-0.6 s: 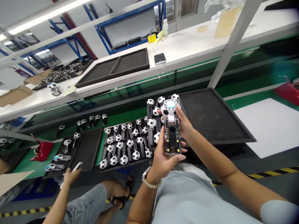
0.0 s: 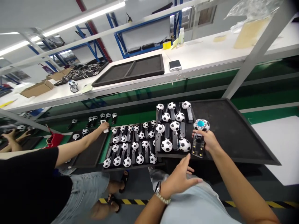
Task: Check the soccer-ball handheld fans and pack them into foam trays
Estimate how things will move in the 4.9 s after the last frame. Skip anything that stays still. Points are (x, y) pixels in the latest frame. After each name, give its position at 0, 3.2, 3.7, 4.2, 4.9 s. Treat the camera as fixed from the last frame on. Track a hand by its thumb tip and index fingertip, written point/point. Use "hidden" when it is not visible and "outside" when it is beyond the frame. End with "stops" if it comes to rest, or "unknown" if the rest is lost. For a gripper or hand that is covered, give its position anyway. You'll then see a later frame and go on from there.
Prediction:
soccer-ball handheld fan: (199, 137) (191, 134) stops
soccer-ball handheld fan: hidden (135, 118) (148, 114) (187, 112) (192, 114)
soccer-ball handheld fan: hidden (122, 126) (135, 122) (159, 126) (173, 116)
left hand: (204, 185)/(191, 153) (74, 123)/(74, 127) (120, 123)/(126, 126) (161, 134)/(167, 130) (180, 119)/(173, 117)
right hand: (194, 131)/(195, 130) (131, 120)/(129, 123) (154, 106)/(147, 111) (195, 104)/(181, 108) (185, 119)/(188, 112)

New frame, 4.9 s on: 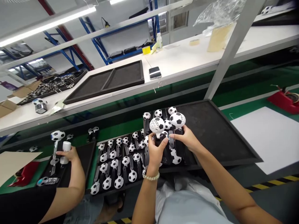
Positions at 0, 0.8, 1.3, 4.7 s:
soccer-ball handheld fan: (178, 128) (182, 112) stops
soccer-ball handheld fan: (158, 133) (164, 122) (183, 119) hidden
left hand: (165, 137)/(159, 133) (167, 120)/(166, 121) (173, 118)/(173, 117) (116, 161)/(135, 153)
right hand: (171, 135)/(174, 124) (179, 111)/(183, 111) (189, 121)/(187, 114) (139, 139)/(134, 148)

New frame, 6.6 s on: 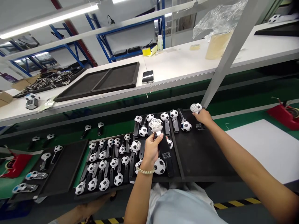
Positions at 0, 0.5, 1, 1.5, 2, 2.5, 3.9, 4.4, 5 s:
soccer-ball handheld fan: (198, 115) (189, 118) (187, 114) stops
soccer-ball handheld fan: (160, 138) (172, 127) (220, 112) (205, 118) (198, 121) (198, 119) hidden hidden hidden
soccer-ball handheld fan: hidden hidden hidden hidden hidden hidden (95, 130) (86, 132) (71, 135)
left hand: (164, 134)/(163, 131) (179, 131)/(176, 124) (207, 130)/(204, 124) (193, 126)/(193, 120) (198, 134)/(204, 124) (198, 131)/(204, 121) unknown
right hand: (193, 113)/(200, 112) (187, 114)/(187, 113) (216, 106)/(215, 108) (207, 119)/(199, 121) (202, 119)/(201, 114) (203, 116)/(208, 119) (109, 129)/(111, 127) unknown

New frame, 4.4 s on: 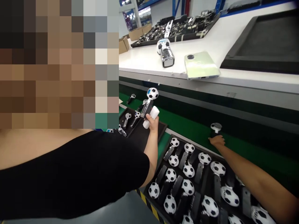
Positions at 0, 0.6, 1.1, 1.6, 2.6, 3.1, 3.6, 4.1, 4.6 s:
soccer-ball handheld fan: (262, 160) outside hidden hidden hidden hidden hidden hidden hidden
soccer-ball handheld fan: hidden (175, 111) (175, 111) (175, 111) (175, 111) (175, 111) (175, 111) (198, 126) (190, 143)
soccer-ball handheld fan: hidden (154, 106) (154, 106) (154, 106) (154, 106) (154, 106) (154, 106) (154, 106) (166, 118)
soccer-ball handheld fan: hidden (140, 100) (140, 100) (140, 100) (140, 100) (140, 100) (140, 100) (140, 100) (145, 110)
left hand: (144, 115)/(153, 111) outside/(281, 172) unknown

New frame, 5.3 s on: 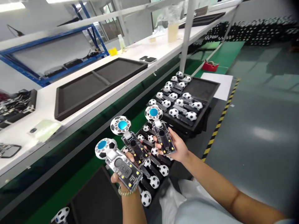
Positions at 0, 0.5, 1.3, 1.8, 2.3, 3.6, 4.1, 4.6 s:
soccer-ball handheld fan: (159, 129) (238, 99) (201, 85) hidden hidden hidden hidden hidden
soccer-ball handheld fan: (129, 139) (207, 105) (197, 81) (209, 71) (204, 86) hidden hidden hidden
soccer-ball handheld fan: (118, 164) (239, 106) (202, 71) (210, 70) (211, 66) hidden hidden hidden
soccer-ball handheld fan: (67, 223) (67, 223) (67, 223) (67, 223) (67, 223) (67, 223) (67, 223) outside
left hand: (113, 172)/(134, 160) (219, 121)/(213, 125) (195, 83)/(198, 88) (205, 79)/(207, 81) (208, 75)/(204, 77) (214, 187)/(203, 182) outside outside
right hand: (167, 127)/(158, 133) (234, 111)/(226, 109) (199, 84)/(198, 89) (213, 67)/(211, 67) (210, 83)/(204, 85) unknown

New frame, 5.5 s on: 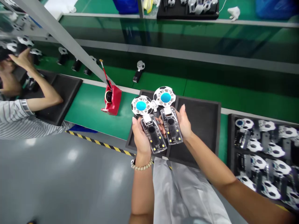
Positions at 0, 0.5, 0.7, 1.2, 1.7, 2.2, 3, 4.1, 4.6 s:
soccer-ball handheld fan: (149, 123) (145, 116) (137, 114) (122, 112) (141, 99) (142, 100) (142, 100) hidden hidden
soccer-ball handheld fan: (169, 114) (164, 109) (157, 101) (144, 107) (148, 107) (148, 107) (148, 107) hidden hidden
soccer-ball handheld fan: (154, 129) (154, 129) (154, 129) (154, 129) (154, 129) (152, 130) (155, 130) (171, 114) (130, 130)
soccer-ball handheld fan: (156, 108) (156, 108) (156, 108) (156, 108) (156, 108) (162, 108) (200, 108) (221, 121) (181, 117)
left hand: (134, 117)/(155, 117) (131, 109)/(150, 112) (124, 109)/(143, 109) (122, 109)/(123, 109) (143, 99)/(141, 100) (154, 125)/(140, 127) (161, 131)/(160, 133) (173, 120)/(178, 112) (104, 127)/(148, 105)
right hand: (183, 102)/(162, 119) (174, 98)/(158, 110) (152, 101)/(153, 103) (142, 106)/(141, 107) (150, 102)/(148, 98) (157, 107)/(162, 105) (202, 97)/(190, 93) (223, 104)/(205, 103) (180, 109)/(173, 109)

